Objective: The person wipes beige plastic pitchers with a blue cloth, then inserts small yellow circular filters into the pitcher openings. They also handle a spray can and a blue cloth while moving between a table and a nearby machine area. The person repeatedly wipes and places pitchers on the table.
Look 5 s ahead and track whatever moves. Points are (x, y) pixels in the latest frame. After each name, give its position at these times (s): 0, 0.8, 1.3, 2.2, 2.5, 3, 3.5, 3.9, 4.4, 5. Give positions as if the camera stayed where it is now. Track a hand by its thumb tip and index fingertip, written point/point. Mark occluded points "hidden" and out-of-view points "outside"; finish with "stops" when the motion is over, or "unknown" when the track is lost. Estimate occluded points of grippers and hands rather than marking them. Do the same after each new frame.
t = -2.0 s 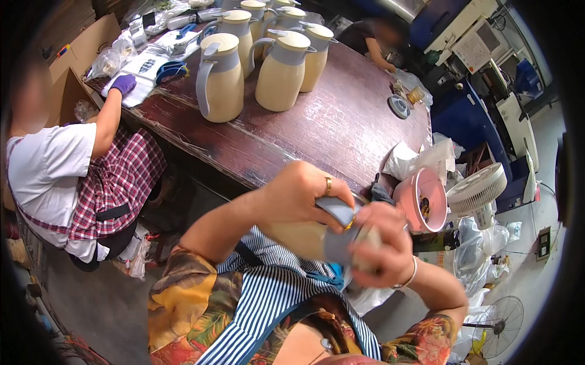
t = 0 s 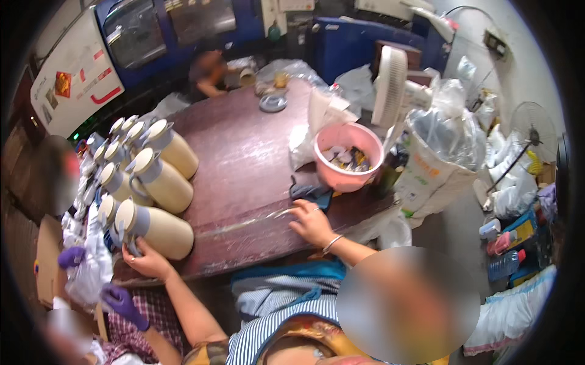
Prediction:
dark flip-top water bottle: (388, 173) (388, 173) (388, 173) (382, 195) (373, 202) (371, 210) (357, 220) (350, 236) (411, 194) (454, 175)
left hand: (136, 245)/(125, 252) (213, 215)/(206, 206) (223, 215)/(216, 206) (311, 210)/(300, 183) (382, 219)/(363, 179) (372, 240)/(365, 190) (369, 228)/(366, 197) (315, 168)/(330, 167) (266, 242)/(260, 232) unknown
right hand: (283, 232)/(283, 220) (291, 237)/(292, 228) (305, 228)/(307, 217) (364, 207)/(384, 192) (352, 221)/(376, 203) (341, 235)/(365, 212) (333, 247)/(357, 222) (328, 262)/(349, 229) (369, 235)/(397, 193) (383, 222)/(454, 186)

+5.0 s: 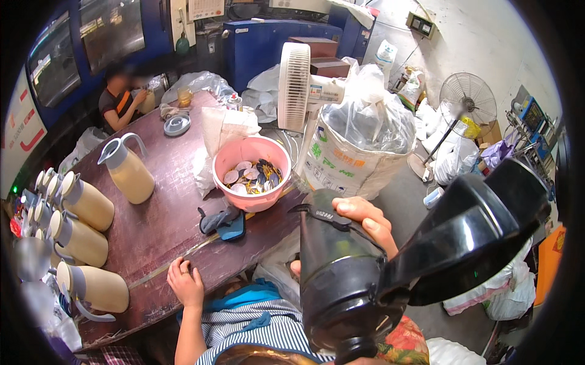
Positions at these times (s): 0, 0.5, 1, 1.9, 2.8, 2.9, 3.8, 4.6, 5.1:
dark flip-top water bottle: (343, 269) (372, 258) (375, 252) (266, 271) (304, 181) (303, 177) (282, 184) stops
lidless beige pitcher with gray rim: (129, 172) (129, 172) (129, 172) (129, 172) (129, 172) (119, 177) (138, 259) stops
blue and gray cloth: (224, 223) (224, 223) (224, 223) (224, 223) (224, 223) (224, 223) (205, 227) (215, 274) (211, 270)
right hand: (281, 265)/(367, 220) (298, 242)/(410, 200) (296, 227)/(422, 182) (259, 290)/(265, 251) (290, 191)/(308, 179) (288, 189)/(306, 176) (213, 217)/(211, 215) (218, 248)/(210, 245) (227, 242)/(217, 245)

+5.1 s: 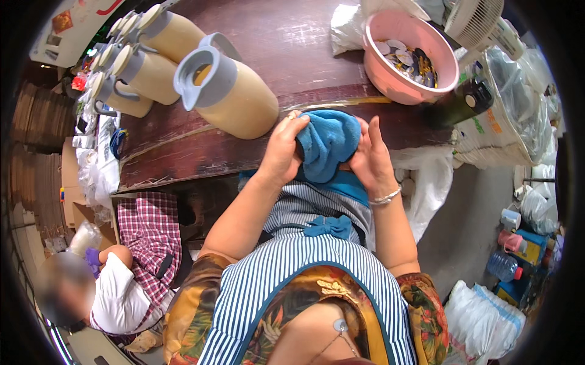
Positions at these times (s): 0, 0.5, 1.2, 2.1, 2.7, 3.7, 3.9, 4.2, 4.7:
lidless beige pitcher with gray rim: (232, 96) (232, 96) (226, 89) (233, 83) (232, 82) (226, 85) (225, 85) (223, 87) (216, 92)
blue and gray cloth: (326, 143) (288, 107) (260, 75) (260, 89) (255, 90) (254, 72) (252, 67) (250, 70) (259, 92)
left hand: (308, 115)/(312, 118) (179, 49)/(183, 34) (210, 53)/(214, 39) (212, 54)/(217, 41) (212, 55)/(218, 42) (212, 58)/(216, 42) (211, 60)/(216, 43) (206, 64)/(217, 46) (187, 62)/(183, 45)
right hand: (363, 120)/(345, 118) (290, 101)/(294, 82) (230, 102)/(238, 70) (236, 128)/(230, 104) (234, 133)/(228, 111) (216, 118)/(229, 73) (218, 117)/(233, 71) (216, 123)/(224, 79) (232, 139)/(227, 117)

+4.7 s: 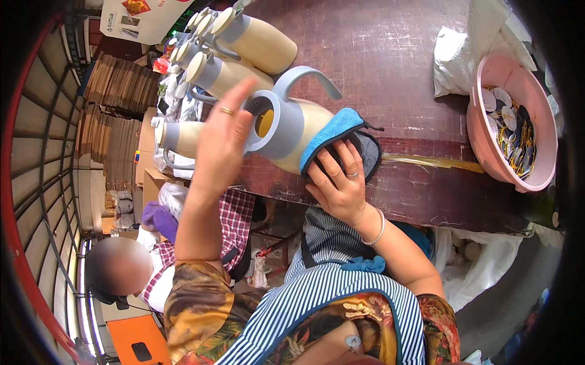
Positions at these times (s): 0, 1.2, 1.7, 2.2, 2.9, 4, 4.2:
lidless beige pitcher with gray rim: (294, 130) (303, 140) (303, 140) (302, 144) (324, 132) (320, 170) (327, 166)
blue and gray cloth: (341, 143) (337, 95) (348, 111) (342, 101) (422, 145) (361, 155) (375, 152)
left hand: (254, 109)/(251, 77) (274, 121)/(274, 85) (269, 118)/(275, 85) (274, 115)/(276, 83) (319, 162)/(290, 132) (317, 112)/(322, 113) (315, 112)/(323, 112)
right hand: (305, 185)/(303, 164) (335, 84)/(335, 75) (346, 89)/(348, 85) (340, 81)/(341, 77) (449, 128)/(449, 111) (373, 153)/(379, 135) (392, 146)/(391, 130)

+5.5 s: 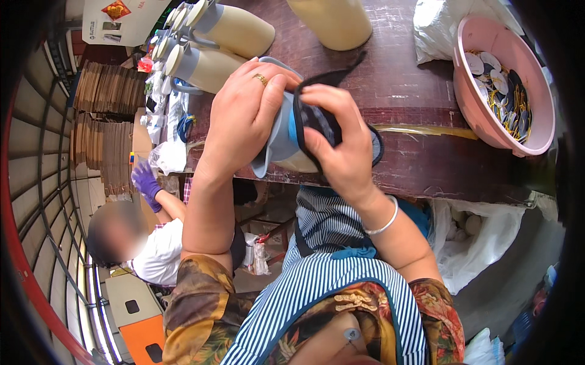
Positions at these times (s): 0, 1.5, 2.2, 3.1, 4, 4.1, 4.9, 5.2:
lidless beige pitcher with gray rim: (288, 137) (295, 138) (284, 141) (268, 137) (250, 141) (255, 142) (240, 149) (239, 149)
blue and gray cloth: (322, 123) (326, 128) (322, 136) (301, 133) (304, 166) (314, 164) (272, 91) (278, 88)
left hand: (277, 76)/(289, 85) (276, 71)/(293, 56) (254, 118)/(256, 87) (247, 129)/(257, 94) (252, 121)/(256, 84) (253, 122)/(255, 82) (256, 80)/(264, 64) (254, 81)/(262, 64)
right hand: (302, 130)/(312, 103) (302, 110)/(305, 89) (306, 121)/(307, 98) (276, 141)/(266, 95) (280, 94)/(270, 66) (281, 75)/(272, 54) (248, 165)/(269, 101) (251, 158)/(267, 101)

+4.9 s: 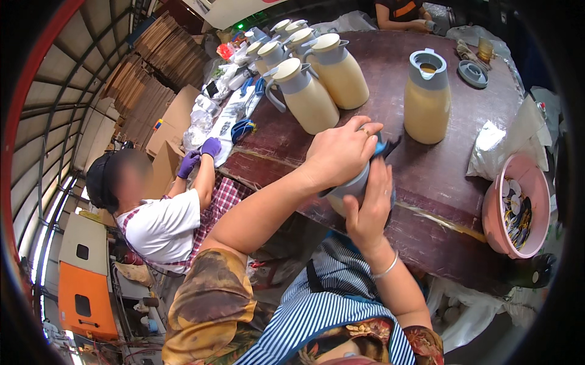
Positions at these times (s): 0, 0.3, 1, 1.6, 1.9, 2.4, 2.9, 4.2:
lidless beige pitcher with gray rim: (347, 187) (347, 187) (355, 188) (365, 184) (370, 183) (359, 191) (375, 213) (375, 205)
blue and gray cloth: (384, 155) (388, 155) (391, 169) (386, 189) (386, 196) (384, 189) (462, 206) (457, 224)
left hand: (371, 139)/(376, 128) (370, 139)/(376, 128) (372, 137)/(377, 129) (374, 132)/(378, 125) (376, 133)/(382, 124) (374, 136)/(379, 127) (403, 155)/(427, 137) (380, 205)/(369, 146)
right hand: (341, 202)/(376, 161) (346, 198)/(373, 159) (353, 192)/(371, 156) (336, 221)/(350, 189) (329, 220)/(344, 190) (339, 212)/(356, 181) (451, 215)/(464, 196) (384, 182)/(386, 160)

